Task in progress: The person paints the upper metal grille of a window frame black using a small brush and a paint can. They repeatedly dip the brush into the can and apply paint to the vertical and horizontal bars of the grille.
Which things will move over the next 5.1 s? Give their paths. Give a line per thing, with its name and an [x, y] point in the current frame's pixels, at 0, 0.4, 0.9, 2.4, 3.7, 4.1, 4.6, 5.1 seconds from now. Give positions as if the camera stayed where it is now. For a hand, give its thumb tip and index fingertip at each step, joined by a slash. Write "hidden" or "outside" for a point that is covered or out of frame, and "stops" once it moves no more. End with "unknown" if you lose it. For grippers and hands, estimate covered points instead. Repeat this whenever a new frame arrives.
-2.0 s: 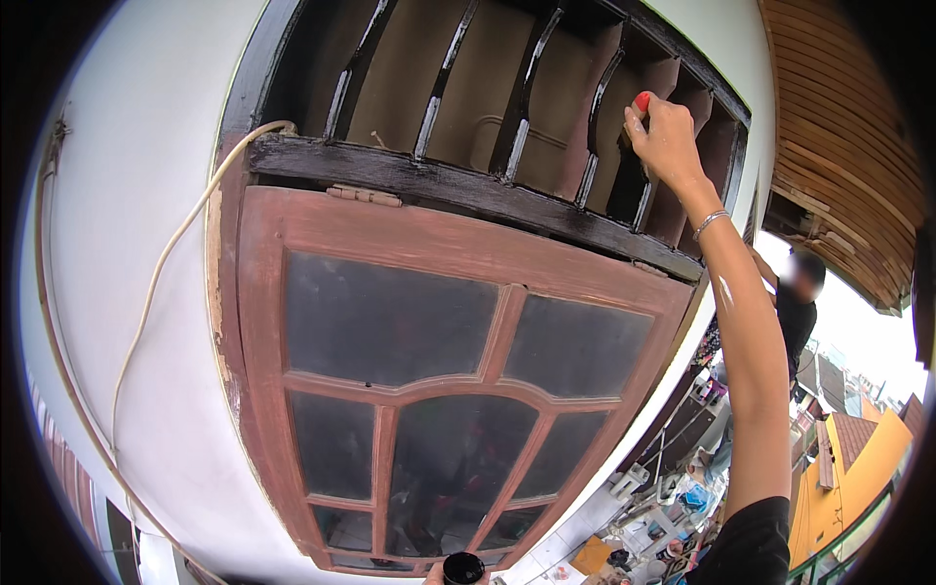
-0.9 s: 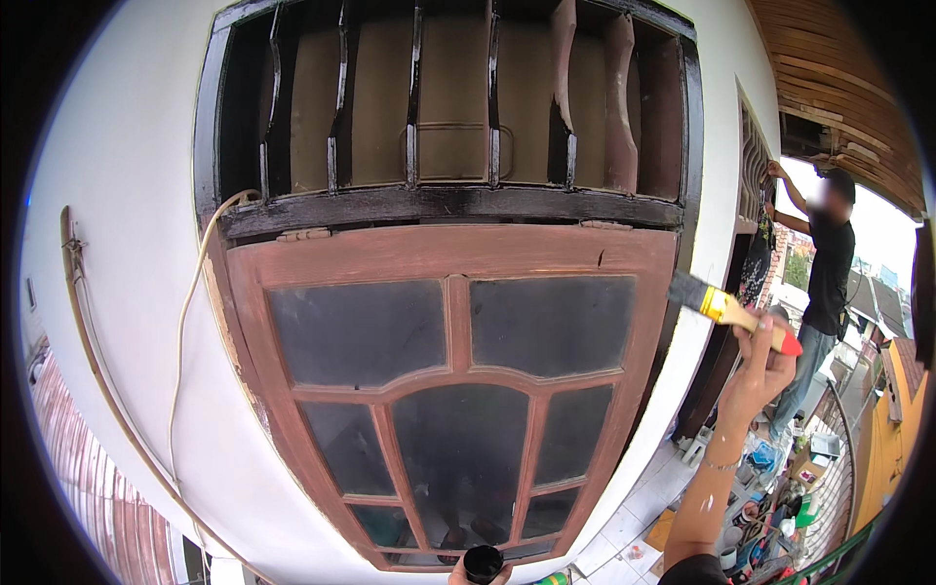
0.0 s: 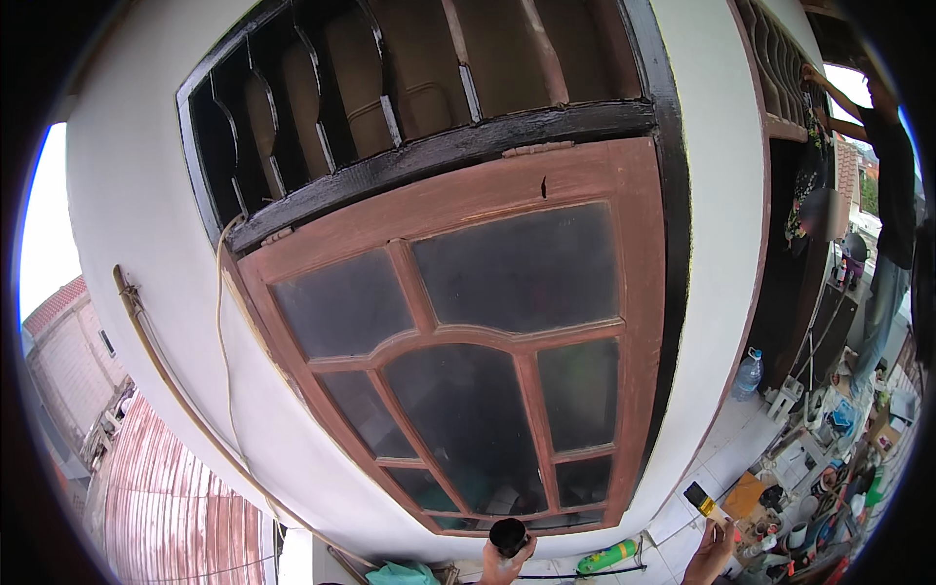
paintbrush with red-tipped wooden handle: [714, 513] [659, 504] [515, 475] [465, 496] [542, 388] [518, 82] [431, 65] [430, 67]
small black paint can: [507, 537] [522, 526] [451, 526] [471, 508] [457, 501] [439, 505] [440, 511] [434, 514]
left hand: [534, 542]/[525, 537] [545, 529]/[526, 515] [462, 532]/[436, 515] [480, 514]/[454, 498] [479, 509]/[466, 492] [465, 514]/[450, 499] [465, 516]/[449, 505] [457, 519]/[446, 513]
right hand: [727, 527]/[721, 518] [686, 512]/[677, 498] [533, 462]/[533, 455] [464, 507]/[470, 494] [592, 399]/[588, 401] [560, 28]/[565, 55] [425, 43]/[442, 66] [412, 62]/[435, 82]

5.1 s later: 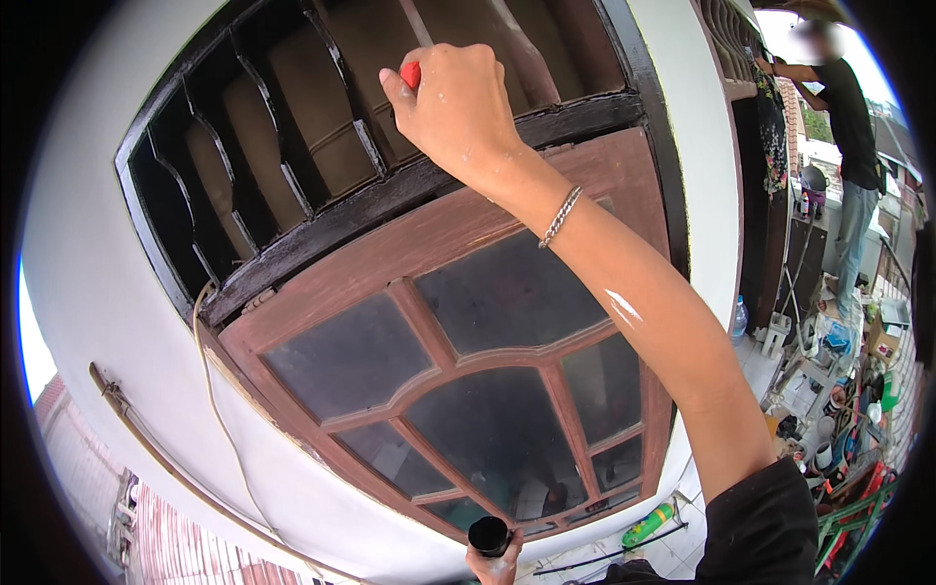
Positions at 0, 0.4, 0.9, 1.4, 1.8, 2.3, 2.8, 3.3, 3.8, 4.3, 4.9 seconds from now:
paintbrush with red-tipped wooden handle: [408, 80] [411, 92] [403, 112] [418, 94] [404, 112] [430, 95] [409, 128] [422, 107] [414, 124] [431, 112] [420, 85]
right hand: [387, 77]/[415, 97] [393, 86]/[413, 105] [405, 80]/[421, 100] [415, 73]/[432, 89] [407, 88]/[423, 103] [436, 65]/[447, 88] [409, 100]/[423, 123] [433, 75]/[440, 104] [418, 93]/[428, 118] [441, 79]/[446, 106] [423, 53]/[434, 76]

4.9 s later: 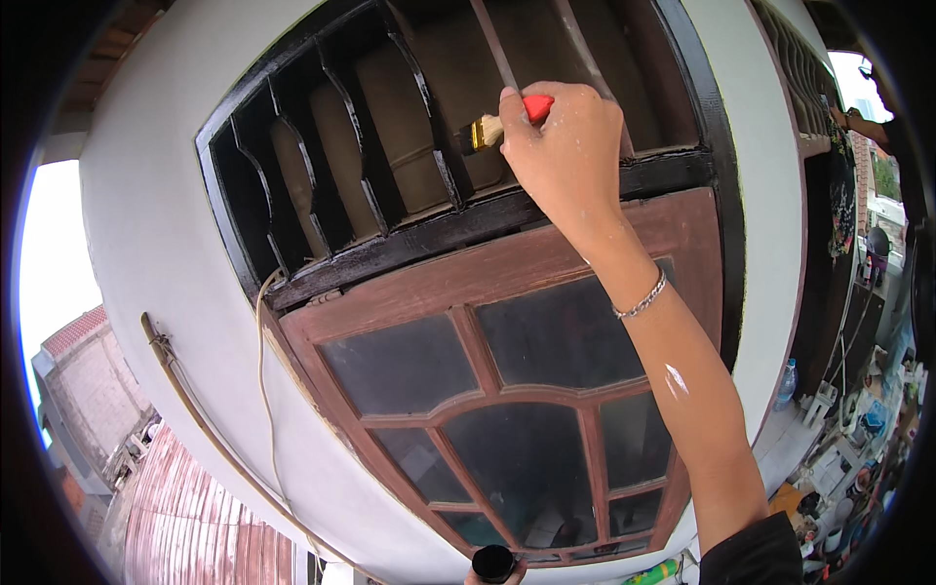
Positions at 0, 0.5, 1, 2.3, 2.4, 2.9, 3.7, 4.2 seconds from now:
paintbrush with red-tipped wooden handle: [496, 127] [476, 135] [492, 105] [478, 99] [460, 114] [473, 103] [454, 107] [468, 72]
right hand: [500, 96]/[511, 120] [484, 104]/[494, 118] [505, 80]/[508, 106] [480, 71]/[494, 82] [472, 84]/[492, 89] [476, 83]/[493, 89] [466, 73]/[485, 76] [466, 62]/[480, 68]

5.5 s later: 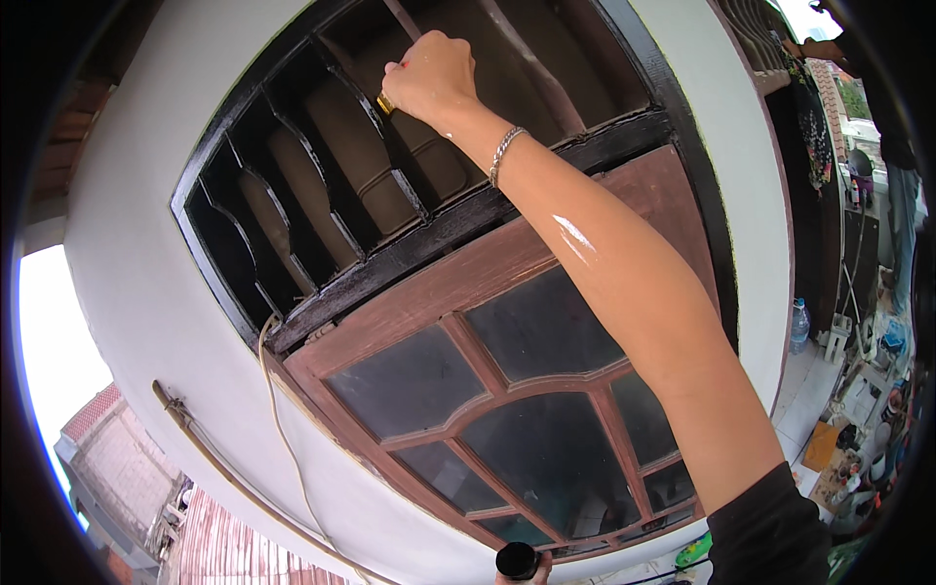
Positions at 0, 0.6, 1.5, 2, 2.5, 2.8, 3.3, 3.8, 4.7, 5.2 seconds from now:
paintbrush with red-tipped wooden handle: [389, 97] [387, 87] [384, 72] [402, 131] [667, 344] [737, 444] [728, 476] [655, 533] [582, 547] [598, 556]
small black paint can: [516, 562] [513, 561] [508, 564] [513, 562] [539, 558] [562, 553] [601, 541] [628, 548] [589, 558] [597, 563]
left hand: [543, 558]/[528, 554] [540, 557]/[523, 552] [536, 559]/[518, 552] [540, 559]/[523, 554] [559, 557]/[545, 550] [580, 547]/[569, 540] [628, 537]/[608, 530] [646, 555]/[621, 532] [602, 556]/[580, 542] [610, 565]/[595, 545]
right hand: [391, 65]/[407, 67] [389, 56]/[403, 61] [379, 53]/[395, 55] [398, 86]/[420, 91] [724, 363]/[721, 355] [763, 458]/[759, 447] [770, 462]/[770, 454] [671, 530]/[689, 507] [587, 551]/[589, 536] [609, 564]/[590, 547]

